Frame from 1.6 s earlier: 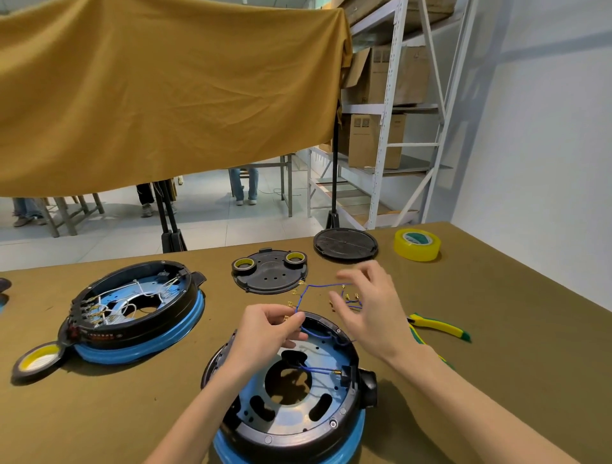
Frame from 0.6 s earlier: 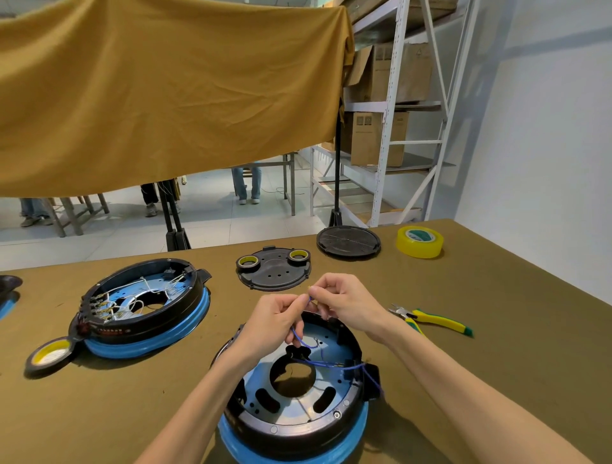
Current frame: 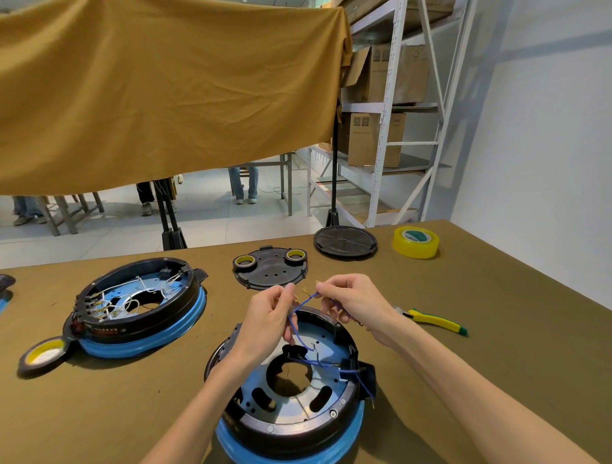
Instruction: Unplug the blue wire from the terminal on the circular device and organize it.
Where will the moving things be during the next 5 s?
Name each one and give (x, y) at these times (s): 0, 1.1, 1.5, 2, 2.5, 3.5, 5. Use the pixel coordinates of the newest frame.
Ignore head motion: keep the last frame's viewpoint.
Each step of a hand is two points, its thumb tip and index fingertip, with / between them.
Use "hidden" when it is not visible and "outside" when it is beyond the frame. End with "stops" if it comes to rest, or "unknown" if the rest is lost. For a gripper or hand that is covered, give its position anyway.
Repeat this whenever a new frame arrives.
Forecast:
black and blue circular device: (290, 387) (290, 387) (290, 387) (290, 385) (290, 391) (276, 398) (273, 397)
long blue wire with brass terminals: (302, 330) (317, 317) (344, 284) (345, 296) stops
left hand: (292, 285)/(295, 311) (290, 280)/(290, 301) (276, 297)/(278, 301) (272, 315)/(273, 300) (267, 320)/(269, 301) (325, 363)/(324, 360) (323, 361)/(323, 365)
right hand: (314, 283)/(311, 297) (309, 317)/(307, 332) (336, 316)/(337, 319) (344, 310)/(352, 309) (364, 310)/(354, 311) (304, 305)/(302, 322) (306, 307)/(304, 323)

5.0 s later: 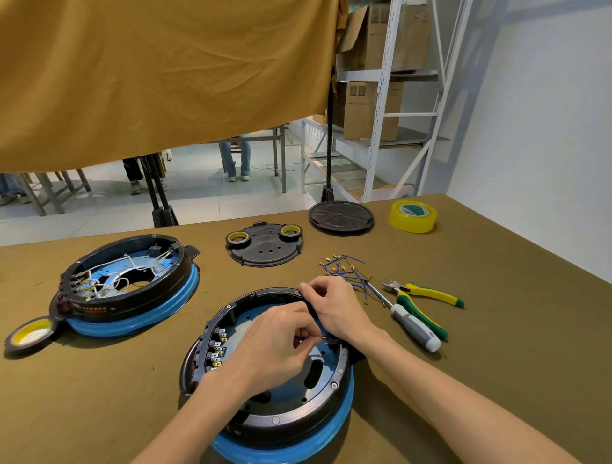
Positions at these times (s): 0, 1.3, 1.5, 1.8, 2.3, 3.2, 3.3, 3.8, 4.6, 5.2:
short blue wire: (315, 339) (314, 341) (313, 340) (303, 331) (296, 300) (354, 260) (354, 262) hidden hidden hidden
short blue wire: (312, 338) (312, 338) (312, 338) (312, 338) (312, 338) (305, 342) (305, 342) (308, 336) (301, 339) (292, 297)
left hand: (320, 335)/(320, 339) (321, 337)/(320, 342) (320, 338)/(321, 343) (306, 332)/(310, 333) (298, 306)/(297, 291) (319, 342)/(318, 341) (319, 342)/(319, 342) (324, 336)/(327, 337) (315, 331)/(318, 334) (288, 283)/(293, 281)
right hand: (302, 283)/(300, 298) (302, 283)/(302, 298) (302, 283)/(301, 297) (302, 283)/(300, 297) (305, 297)/(302, 301) (364, 267)/(365, 264) (361, 273)/(363, 272) (331, 282)/(324, 293) (324, 288)/(331, 315) (305, 299)/(292, 305)

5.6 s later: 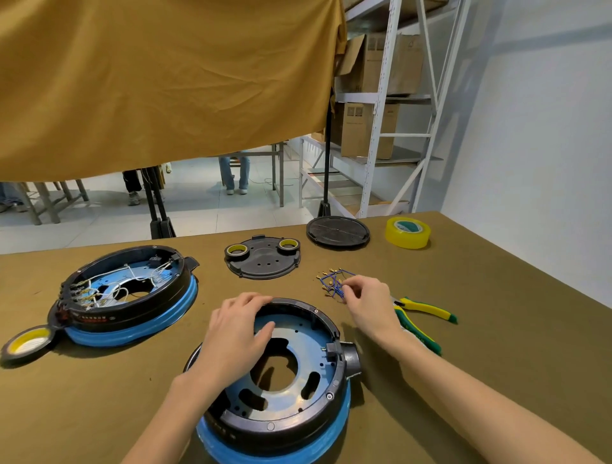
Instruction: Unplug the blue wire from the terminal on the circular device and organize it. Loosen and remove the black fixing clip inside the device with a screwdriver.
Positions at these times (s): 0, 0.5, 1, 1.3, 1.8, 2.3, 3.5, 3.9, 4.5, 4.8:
black and blue circular device: (273, 380) (274, 379) (272, 385) (270, 388) (296, 378) (283, 358) (283, 353) stops
gray-handled screwdriver: (396, 328) (396, 328) (396, 328) (396, 328) (396, 328) (396, 328) (382, 366) (391, 400) stops
left hand: (275, 316)/(273, 291) (273, 323)/(271, 287) (266, 328)/(264, 291) (232, 317)/(250, 304) (234, 358)/(246, 350) (260, 379)/(256, 374) (318, 375)/(314, 342) (315, 380)/(314, 348) (317, 379)/(315, 356) (315, 379)/(314, 356)
right hand: (345, 285)/(339, 286) (347, 278)/(347, 281) (351, 275)/(353, 282) (304, 301)/(309, 296) (298, 304)/(303, 296) (298, 366)/(309, 363) (361, 355)/(382, 373) (362, 385)/(403, 412) (361, 368)/(384, 403) (351, 363)/(375, 403)

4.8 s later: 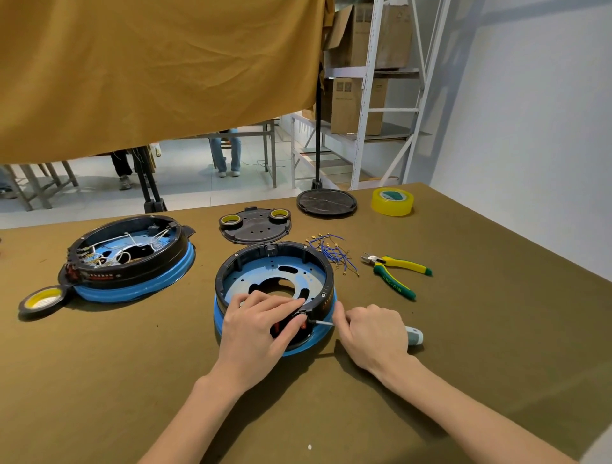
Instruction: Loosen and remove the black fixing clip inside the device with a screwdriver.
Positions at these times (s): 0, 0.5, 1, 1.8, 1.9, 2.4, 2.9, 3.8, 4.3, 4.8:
gray-handled screwdriver: (367, 330) (368, 329) (366, 329) (367, 308) (366, 302) (346, 281) (346, 289) (367, 327) stops
black clip with red switch: (304, 324) (304, 324) (304, 324) (304, 324) (304, 324) (304, 324) (304, 324) (306, 325) (311, 324) (356, 283)
left hand: (302, 314)/(301, 298) (299, 315)/(299, 298) (297, 315)/(298, 297) (299, 314)/(299, 297) (298, 313)/(299, 297) (299, 314)/(299, 300) (299, 311)/(300, 299) (300, 311)/(299, 301) (293, 311)/(295, 301) (288, 298)/(290, 295)
right hand: (333, 302)/(355, 337) (340, 302)/(361, 336) (340, 303)/(360, 333) (337, 298)/(358, 317) (331, 286)/(351, 309) (312, 272)/(332, 283) (313, 284)/(321, 283) (290, 327)/(310, 324) (302, 323)/(318, 331) (354, 281)/(356, 277)

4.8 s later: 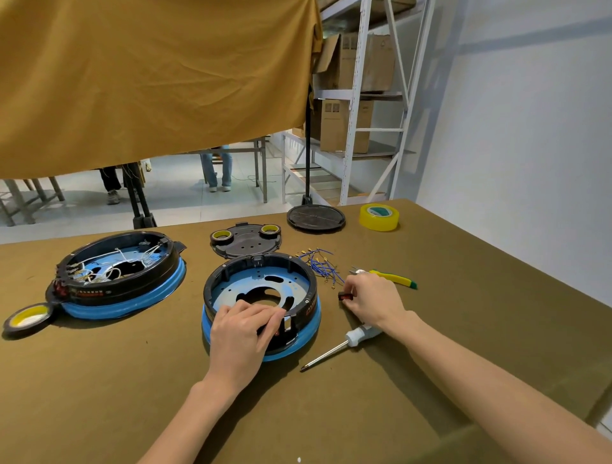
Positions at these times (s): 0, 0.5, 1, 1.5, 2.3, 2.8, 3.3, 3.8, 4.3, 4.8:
gray-handled screwdriver: (355, 337) (351, 343) (338, 336) (333, 327) (337, 317) (326, 288) (316, 278) (307, 282) (321, 304) (327, 335)
left hand: (278, 312)/(280, 309) (281, 315)/(281, 308) (272, 326)/(273, 308) (272, 326)/(273, 309) (273, 324)/(278, 303) (274, 323)/(279, 304) stops
right hand: (342, 294)/(345, 291) (332, 322)/(347, 329) (318, 309)/(347, 338) (325, 308)/(344, 335) (331, 293)/(346, 321) (297, 272)/(333, 291) (294, 261)/(321, 280) (287, 265)/(310, 285) (310, 281)/(325, 299) (302, 318)/(309, 319)

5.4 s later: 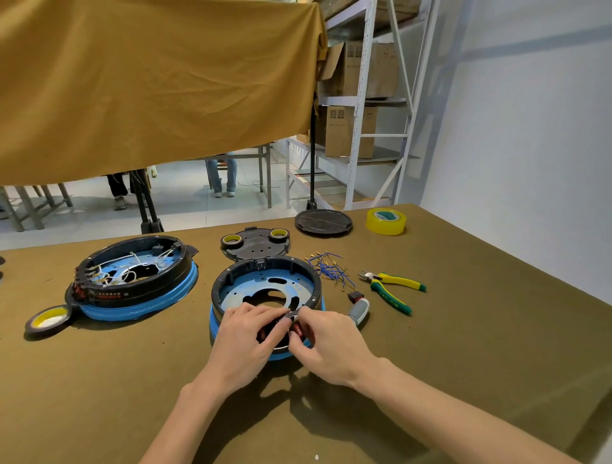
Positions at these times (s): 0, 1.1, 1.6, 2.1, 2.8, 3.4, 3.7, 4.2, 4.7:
gray-handled screwdriver: (352, 320) (339, 330) (368, 331) (339, 316) (336, 326) (332, 329) (335, 331) (333, 311) (316, 296)
black clip with red switch: (297, 329) (328, 292) (328, 292) (328, 292) (328, 292) (328, 292) (328, 292) hidden hidden
left hand: (285, 318)/(289, 306) (280, 322)/(287, 305) (279, 323)/(274, 307) (266, 323)/(272, 307) stops
right hand: (287, 331)/(299, 337) (332, 312)/(336, 317) (351, 309)/(367, 339) (326, 297)/(346, 326) (325, 307)/(344, 334) (311, 305)/(333, 335) (316, 312)/(330, 332) (317, 296)/(333, 312) (286, 283)/(317, 299)

